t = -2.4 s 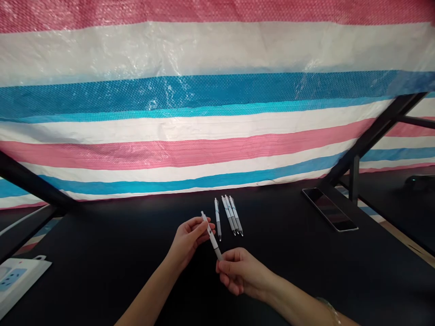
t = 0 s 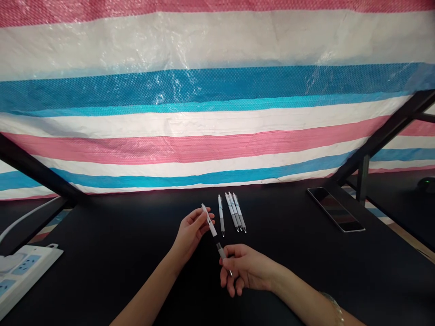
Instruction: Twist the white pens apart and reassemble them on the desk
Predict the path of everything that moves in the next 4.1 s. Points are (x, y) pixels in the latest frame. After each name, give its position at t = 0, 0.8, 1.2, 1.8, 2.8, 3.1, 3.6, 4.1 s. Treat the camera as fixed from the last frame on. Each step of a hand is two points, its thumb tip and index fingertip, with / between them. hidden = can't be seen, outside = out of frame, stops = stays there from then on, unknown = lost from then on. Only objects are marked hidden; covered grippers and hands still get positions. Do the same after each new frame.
right hand: (222, 263)/(223, 264) (223, 258)/(227, 259) (224, 250)/(229, 254) (226, 239)/(219, 257) (226, 241)/(220, 252) (227, 240)/(221, 251) (224, 245)/(225, 254) (229, 238)/(216, 250)

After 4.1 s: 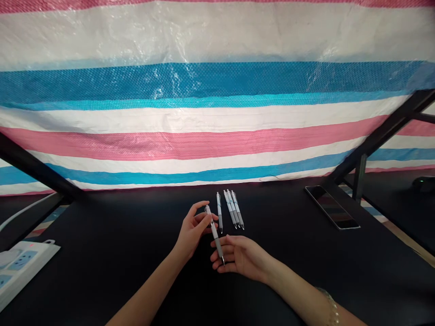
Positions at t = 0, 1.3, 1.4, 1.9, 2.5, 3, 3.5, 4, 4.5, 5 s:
white pen with grey grip: (215, 234) (216, 238) (216, 239) (215, 236) (215, 214) stops
white pen with grey grip: (230, 209) (230, 209) (230, 209) (230, 209) (230, 209) (230, 209) (230, 214) (229, 214) (210, 233) (213, 233)
left hand: (212, 215)/(209, 203) (214, 217)/(214, 206) (214, 217)/(214, 207) (213, 216)/(211, 204) (219, 197)/(217, 187) (211, 223)/(212, 212) (206, 224)/(207, 215) (207, 218)/(205, 208) (204, 219)/(207, 217) (205, 219)/(208, 217)
right hand: (227, 235)/(214, 247) (227, 237)/(215, 248) (227, 238)/(215, 247) (227, 237)/(214, 248) (220, 252)/(217, 258) (235, 233)/(226, 226) (231, 237)/(229, 240) (246, 231)/(247, 231) (221, 248)/(209, 261) (219, 251)/(221, 264)

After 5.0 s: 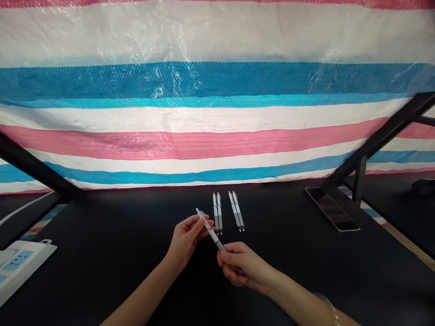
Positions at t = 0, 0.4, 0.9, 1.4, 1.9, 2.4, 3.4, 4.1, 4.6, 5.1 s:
right hand: (218, 253)/(220, 266) (221, 247)/(213, 258) (221, 249)/(213, 261) (221, 249)/(215, 260) (222, 250)/(213, 263) (220, 265)/(223, 262) (221, 264)/(226, 256) (221, 246)/(219, 251) (223, 239)/(219, 257) (220, 247)/(221, 257)

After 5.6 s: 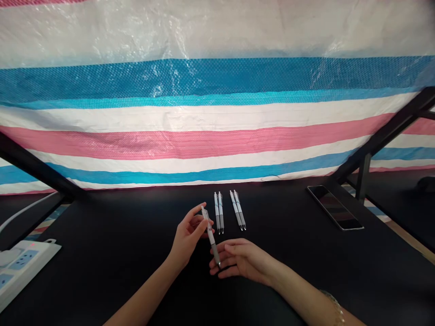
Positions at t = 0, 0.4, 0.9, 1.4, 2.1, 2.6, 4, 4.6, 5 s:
white pen with grey grip: (211, 237) (213, 242) (213, 243) (212, 234) (214, 214) (205, 215) (212, 213) stops
white pen with grey grip: (236, 210) (236, 210) (236, 210) (236, 210) (236, 210) (233, 217) (212, 236) (214, 239) (211, 235)
left hand: (207, 220)/(206, 206) (210, 222)/(206, 210) (209, 221)/(205, 211) (209, 215)/(205, 203) (212, 220)/(210, 209) (202, 221)/(200, 211) (206, 220)/(207, 215) (208, 223)/(207, 220) (205, 219)/(204, 217)
right hand: (224, 248)/(213, 253) (224, 249)/(213, 257) (225, 254)/(213, 256) (224, 255)/(212, 256) (243, 235)/(228, 223) (237, 233)/(229, 235) (223, 252)/(214, 247) (220, 253)/(221, 268) (224, 242)/(217, 258)

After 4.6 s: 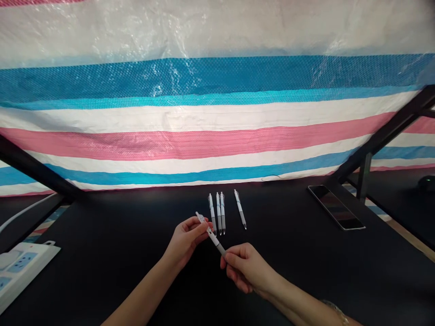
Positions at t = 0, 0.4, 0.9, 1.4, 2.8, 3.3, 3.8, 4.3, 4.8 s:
right hand: (222, 254)/(223, 269) (225, 243)/(218, 260) (224, 248)/(221, 258) (225, 246)/(223, 257) (222, 254)/(226, 259) (224, 247)/(224, 253) (225, 242)/(222, 256) (222, 247)/(224, 257) (227, 238)/(225, 264)

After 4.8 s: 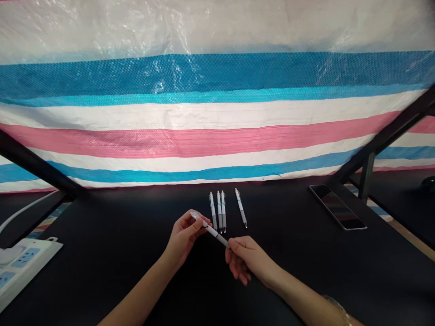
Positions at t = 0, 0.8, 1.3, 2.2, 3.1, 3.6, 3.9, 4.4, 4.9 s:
white pen with grey grip: (213, 232) (214, 231) (212, 243) (209, 236) (208, 211) (212, 212) stops
white pen with grey grip: (241, 208) (241, 208) (241, 208) (241, 208) (241, 208) (240, 209) (240, 208) (237, 205) (209, 233)
left hand: (203, 217)/(203, 221) (203, 220)/(205, 218) (211, 223)/(207, 211) (206, 218)/(200, 206) (208, 197)/(204, 188) (212, 219)/(209, 210) (211, 232)/(210, 221) (208, 232)/(208, 219) (197, 226)/(201, 222)
right hand: (228, 236)/(226, 262) (229, 235)/(230, 261) (230, 234)/(218, 250) (229, 236)/(219, 249) (224, 242)/(219, 249) (239, 217)/(244, 219) (240, 219)/(243, 218) (253, 212)/(250, 224) (229, 236)/(234, 257)

